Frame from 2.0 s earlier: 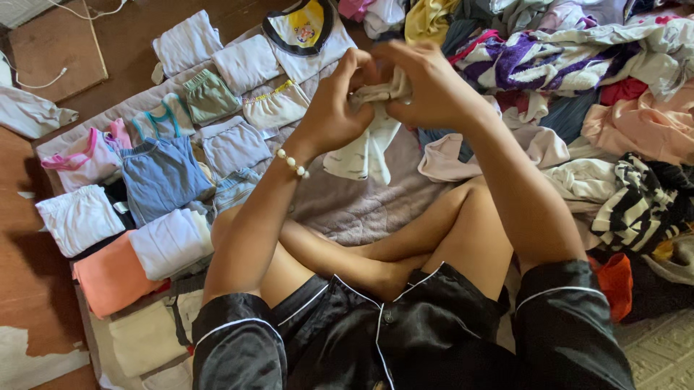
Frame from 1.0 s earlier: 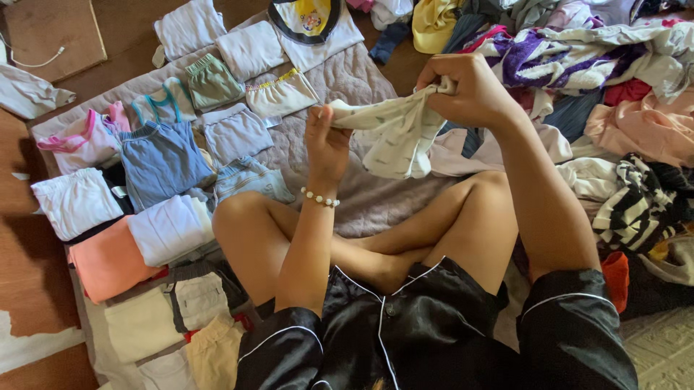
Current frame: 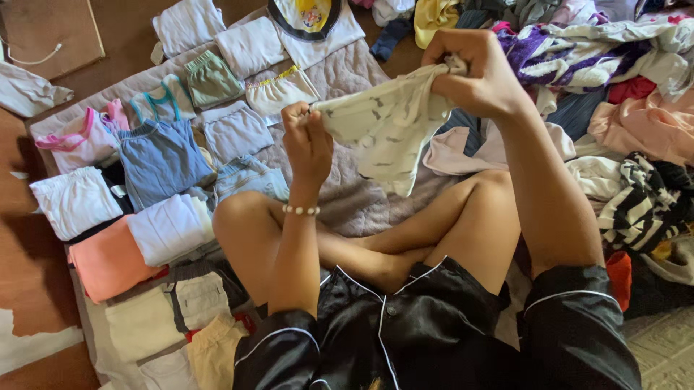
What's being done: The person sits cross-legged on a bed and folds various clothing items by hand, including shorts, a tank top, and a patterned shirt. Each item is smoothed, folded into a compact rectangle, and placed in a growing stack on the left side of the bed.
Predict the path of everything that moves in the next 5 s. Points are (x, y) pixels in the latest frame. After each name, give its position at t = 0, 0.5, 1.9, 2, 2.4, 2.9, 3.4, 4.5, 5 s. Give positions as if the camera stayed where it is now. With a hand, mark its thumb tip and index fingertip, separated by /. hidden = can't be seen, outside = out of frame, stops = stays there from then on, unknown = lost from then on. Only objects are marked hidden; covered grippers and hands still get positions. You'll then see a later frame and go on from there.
white patterned baby shirt: (390, 124) (398, 113) (397, 88) (359, 93) (338, 112) (343, 115) (339, 100) (335, 101) (329, 120)
left hand: (314, 112)/(315, 115) (404, 153)/(370, 129) (349, 120)/(348, 115) (329, 133)/(333, 130) (316, 149)/(313, 146) (317, 142)/(311, 130) (313, 120)/(304, 111) (308, 125)/(291, 112) (303, 157)/(292, 146)
right hand: (436, 83)/(430, 73) (416, 84)/(411, 67) unknown

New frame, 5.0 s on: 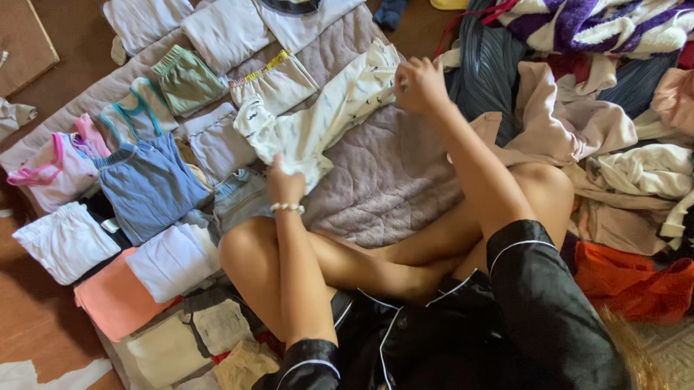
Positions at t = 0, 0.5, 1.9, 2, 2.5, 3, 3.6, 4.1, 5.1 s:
white patterned baby shirt: (320, 119) (315, 123) (343, 128) (341, 126) (348, 122) (352, 128) (340, 121) (335, 124) (327, 133)
left hand: (296, 169)/(279, 156) (363, 79)/(356, 72) (361, 58)/(344, 57) (372, 72)/(350, 61) (351, 79)/(354, 64) (357, 90)/(385, 59) (344, 158)/(342, 138) (293, 147)/(274, 150) (249, 113)/(234, 97)
right hand: (402, 91)/(400, 86) (405, 98)/(401, 94) (403, 135)/(410, 113) (404, 131)/(412, 103) (406, 103)/(415, 104) (374, 136)/(372, 124) (417, 120)/(422, 118) (402, 130)/(410, 133) (403, 101)/(404, 96)

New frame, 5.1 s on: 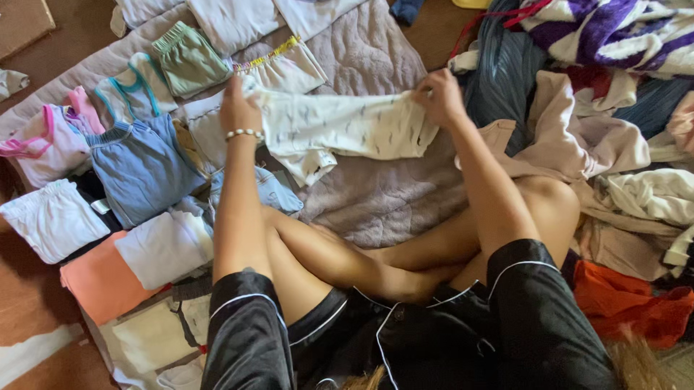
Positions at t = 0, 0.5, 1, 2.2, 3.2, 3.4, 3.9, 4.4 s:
white patterned baby shirt: (336, 125) (330, 113) (328, 105) (369, 130) (366, 131) (371, 128) (399, 121) (397, 118)
left hand: (255, 97)/(240, 80) (259, 107)/(251, 94) (295, 138)/(296, 131) (288, 127)/(278, 125) (278, 131)/(267, 127) (296, 123)/(282, 117) (343, 111)/(341, 101) (352, 134)/(348, 110)
right hand: (417, 97)/(419, 92) (395, 139)/(391, 120) (414, 117)/(407, 110) (321, 177)/(324, 144) (324, 186)/(324, 150) (328, 171)/(327, 141) (366, 127)/(361, 127) (387, 120)/(384, 119)

